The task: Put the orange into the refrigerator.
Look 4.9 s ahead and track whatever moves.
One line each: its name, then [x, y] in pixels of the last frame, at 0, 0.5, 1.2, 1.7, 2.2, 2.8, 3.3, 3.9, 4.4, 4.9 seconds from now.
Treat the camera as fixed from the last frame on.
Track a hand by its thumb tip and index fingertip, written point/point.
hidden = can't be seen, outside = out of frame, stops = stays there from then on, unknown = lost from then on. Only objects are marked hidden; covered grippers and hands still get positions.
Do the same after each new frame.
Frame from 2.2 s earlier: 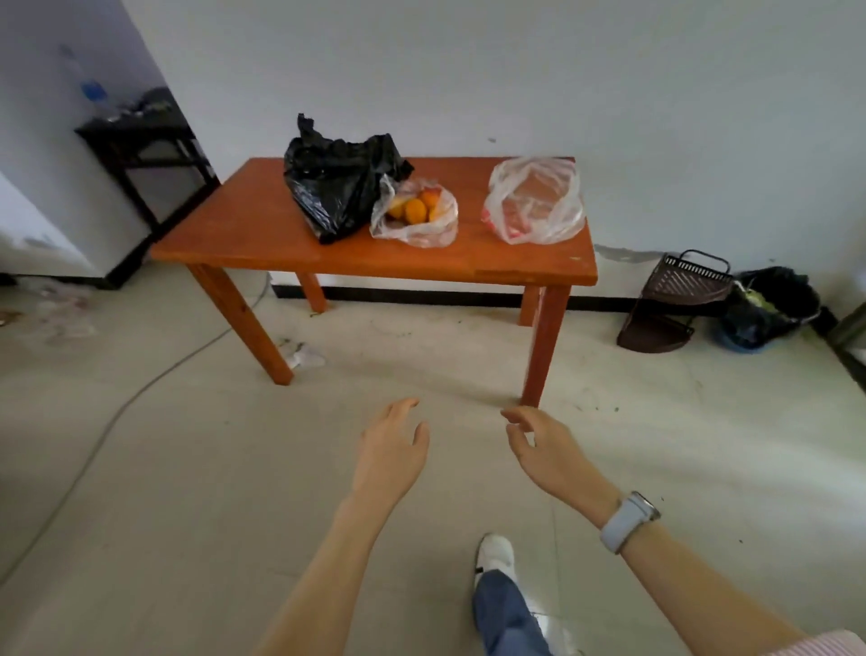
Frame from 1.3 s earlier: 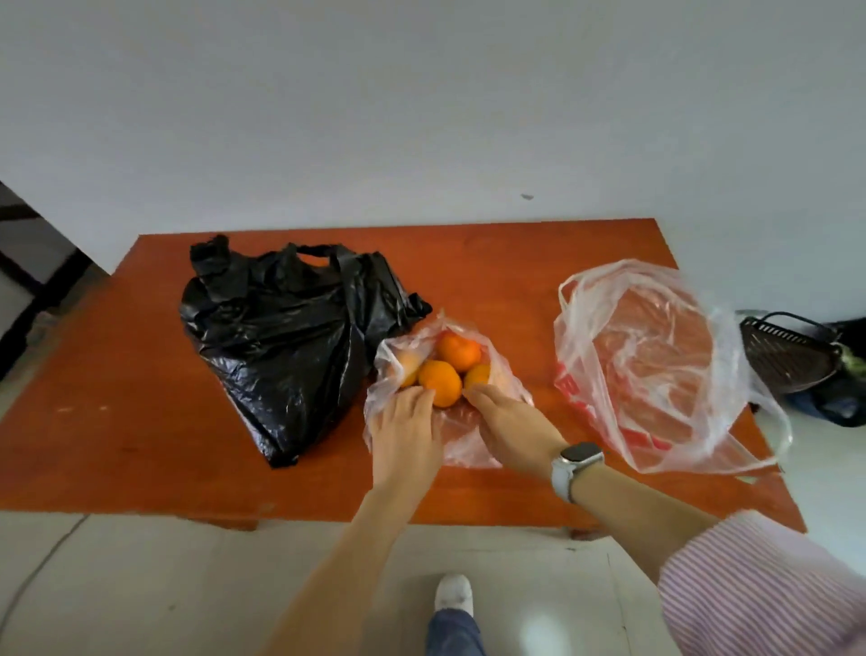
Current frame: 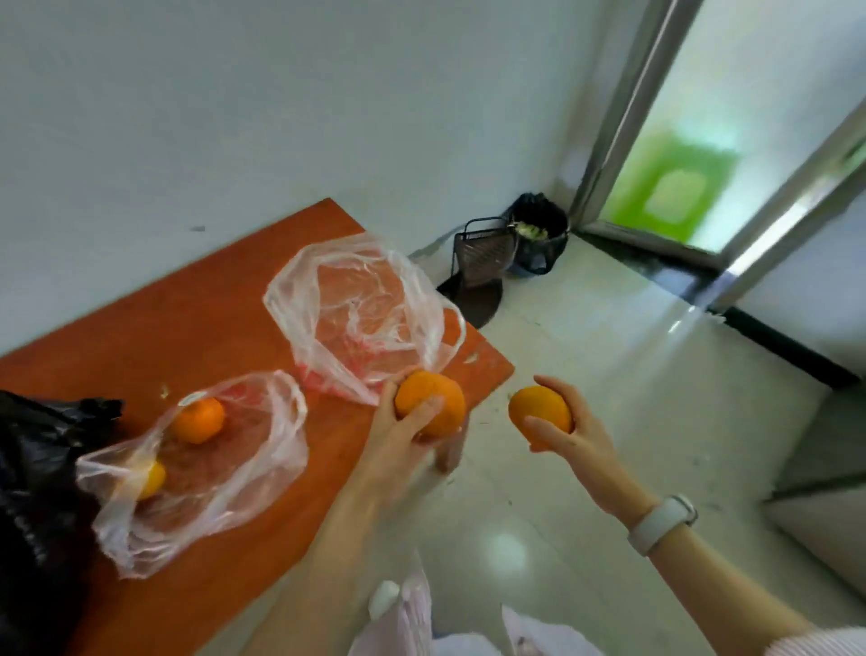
orange: [430, 404] outside hidden hidden hidden outside hidden hidden hidden hidden
yellowish orange: [539, 413] outside hidden hidden hidden hidden hidden hidden hidden hidden
left hand: [445, 400]/[426, 365] outside unknown
right hand: [518, 418]/[530, 378] outside unknown

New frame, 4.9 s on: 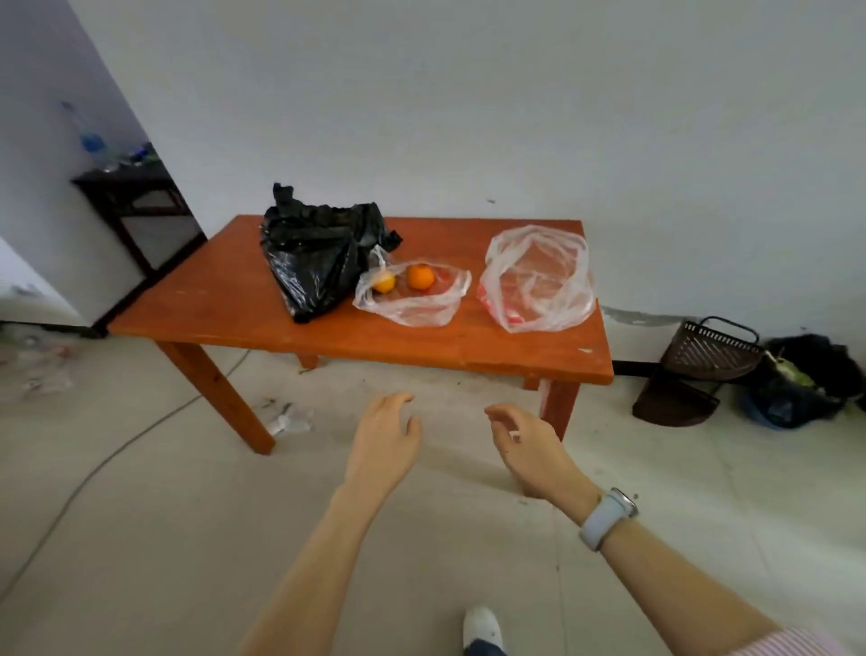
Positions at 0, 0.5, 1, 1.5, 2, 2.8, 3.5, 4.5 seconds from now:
orange with dark spot: [383, 281] [383, 281] [383, 281] [391, 290] [392, 275] [614, 308] hidden hidden
deep-colored orange: [421, 276] [421, 276] [421, 276] [416, 281] [430, 272] [686, 361] hidden hidden
left hand: [416, 420]/[411, 398] [378, 282]/[378, 269] [380, 286]/[378, 279] [400, 298]/[384, 278] [399, 284]/[391, 267] [620, 321]/[625, 286] unknown
right hand: [494, 427]/[485, 411] [442, 273]/[438, 264] [423, 269]/[421, 257] [407, 285]/[423, 270] [420, 276]/[432, 258] [663, 345]/[715, 331] unknown

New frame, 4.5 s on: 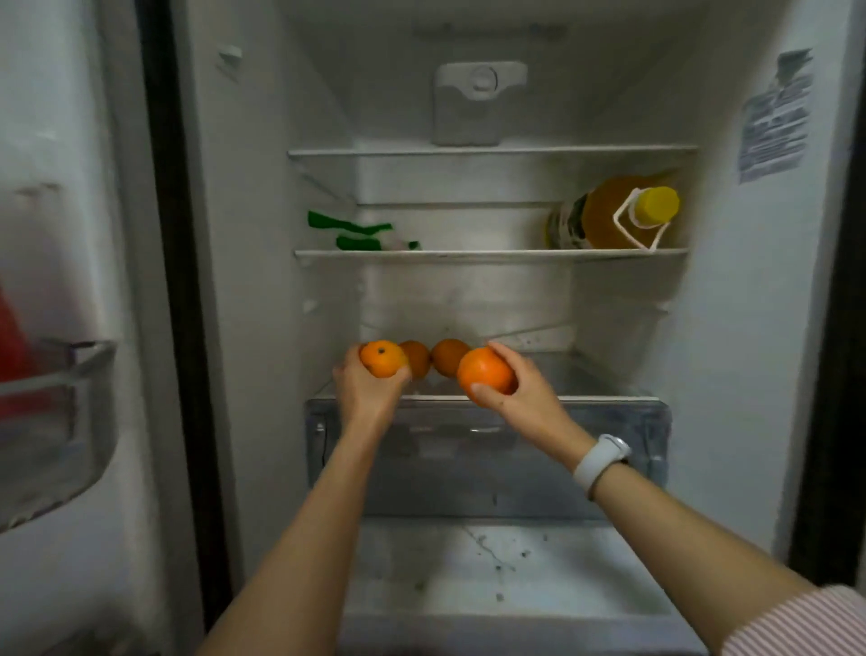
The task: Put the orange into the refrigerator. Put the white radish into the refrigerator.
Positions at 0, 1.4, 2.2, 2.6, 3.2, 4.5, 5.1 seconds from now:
deep-colored orange: [486, 373] [409, 361] hidden hidden hidden hidden hidden
left hand: [417, 366]/[381, 348] [376, 383]/[366, 365] unknown
right hand: [472, 384]/[489, 338] [439, 369]/[432, 351] unknown

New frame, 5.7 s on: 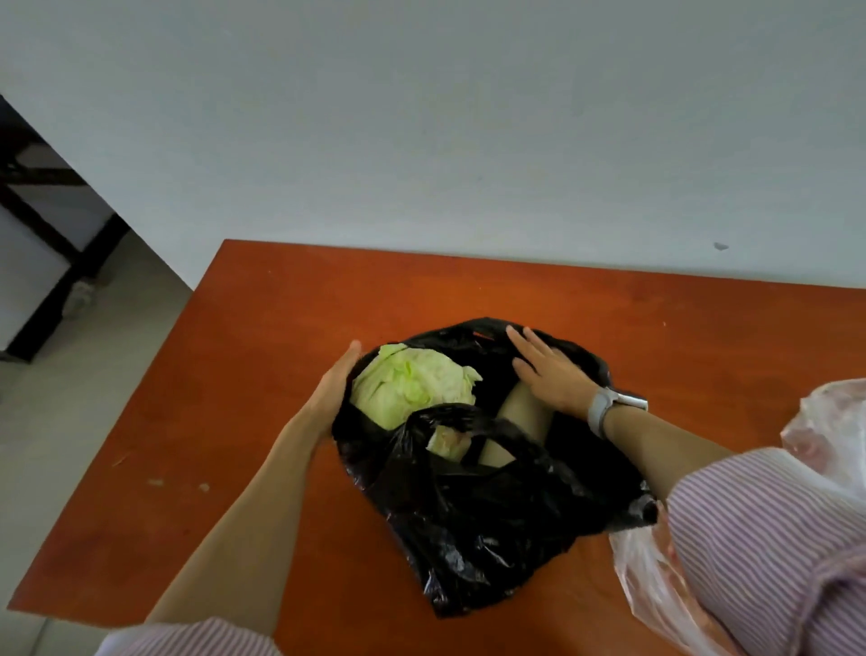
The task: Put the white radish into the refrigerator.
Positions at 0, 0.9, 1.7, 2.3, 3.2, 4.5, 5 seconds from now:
white radish: [518, 422] [518, 422] [525, 427] [540, 424] [865, 374] hidden hidden
black plastic bag: [480, 473] [479, 484] [468, 489] [465, 486] [472, 462] stops
left hand: [360, 338]/[385, 368] [533, 545]/[536, 488] [531, 479]/[523, 447] [545, 478]/[509, 401] [798, 431]/[861, 293] unknown
right hand: [513, 360]/[508, 329] [556, 406]/[542, 371] [545, 415]/[552, 373] [578, 390]/[573, 360] outside unknown

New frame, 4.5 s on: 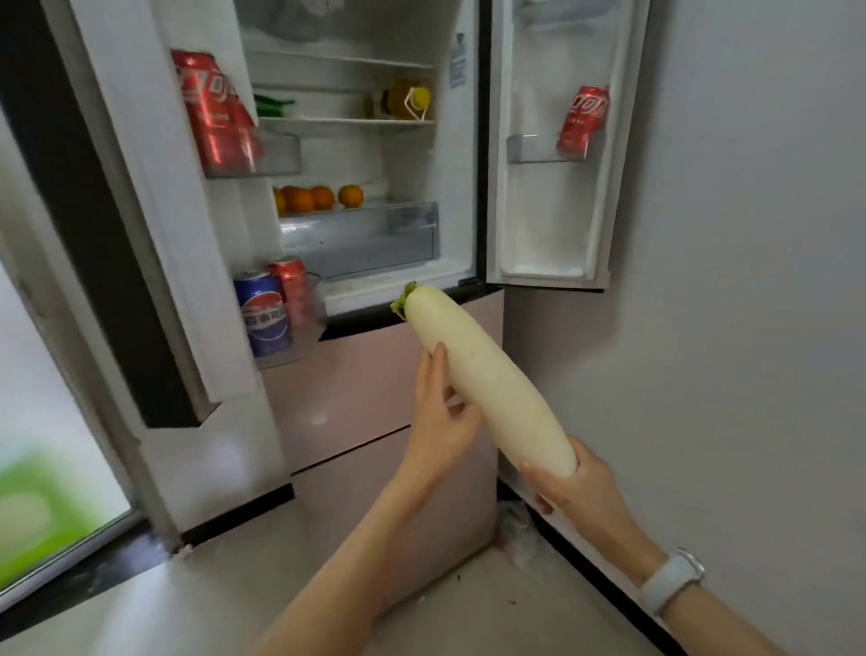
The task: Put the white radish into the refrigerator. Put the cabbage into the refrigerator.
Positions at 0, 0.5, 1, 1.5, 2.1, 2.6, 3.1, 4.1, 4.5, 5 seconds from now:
yellowish orange: [350, 196] [350, 196] [350, 196] [350, 196] [341, 192] [332, 188] [336, 186] hidden hidden hidden
white radish: [490, 379] [452, 217] [424, 173] [396, 175] [398, 182] [405, 183] [405, 183] hidden hidden hidden
left hand: [479, 390]/[441, 333] [447, 218]/[417, 193] [418, 173]/[401, 163] [377, 199]/[369, 190] [352, 199]/[360, 187] [338, 200]/[342, 189] [342, 197]/[340, 180] outside unknown
right hand: [512, 458]/[529, 432] [463, 253]/[477, 241] [428, 194]/[441, 192] [397, 189]/[413, 184] [401, 192]/[407, 177] [384, 192]/[381, 190] [379, 202]/[374, 197] outside unknown

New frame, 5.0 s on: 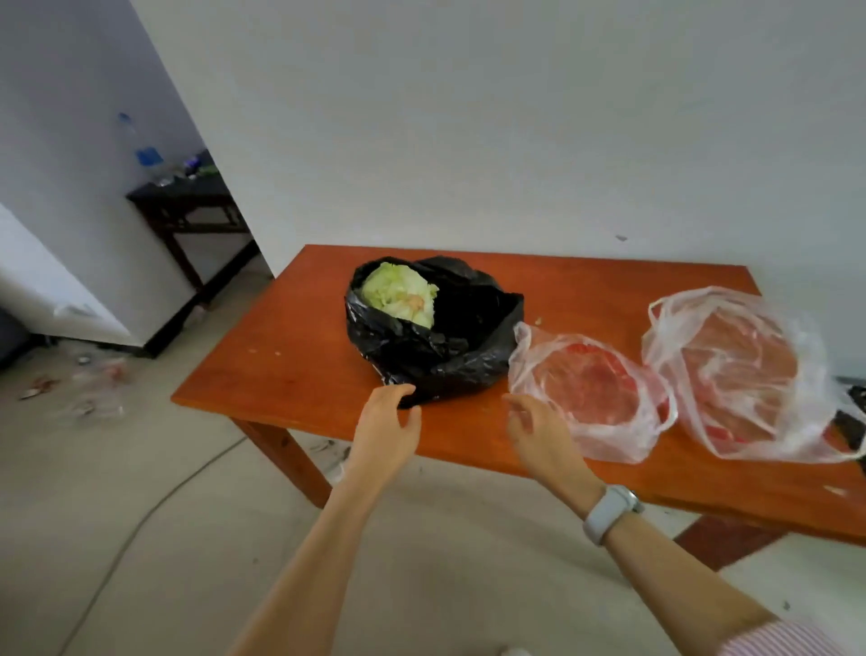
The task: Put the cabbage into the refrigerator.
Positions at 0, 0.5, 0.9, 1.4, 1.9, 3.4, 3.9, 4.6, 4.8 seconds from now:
green cabbage: [399, 293] [399, 293] [396, 294] [405, 308] [449, 318] [455, 169] [653, 276] hidden hidden
black plastic bag: [436, 329] [436, 329] [436, 329] [427, 329] [429, 350] [421, 291] [421, 291] hidden hidden
left hand: [415, 400]/[413, 379] [379, 294]/[370, 270] [383, 303]/[372, 283] [390, 304]/[383, 291] [396, 363]/[393, 318] [439, 171]/[436, 134] [610, 288]/[645, 190] unknown
right hand: [508, 408]/[500, 389] [396, 277]/[390, 265] [406, 287]/[404, 286] [400, 311]/[432, 283] [481, 306]/[482, 297] [447, 165]/[508, 149] [634, 284]/[790, 266] unknown

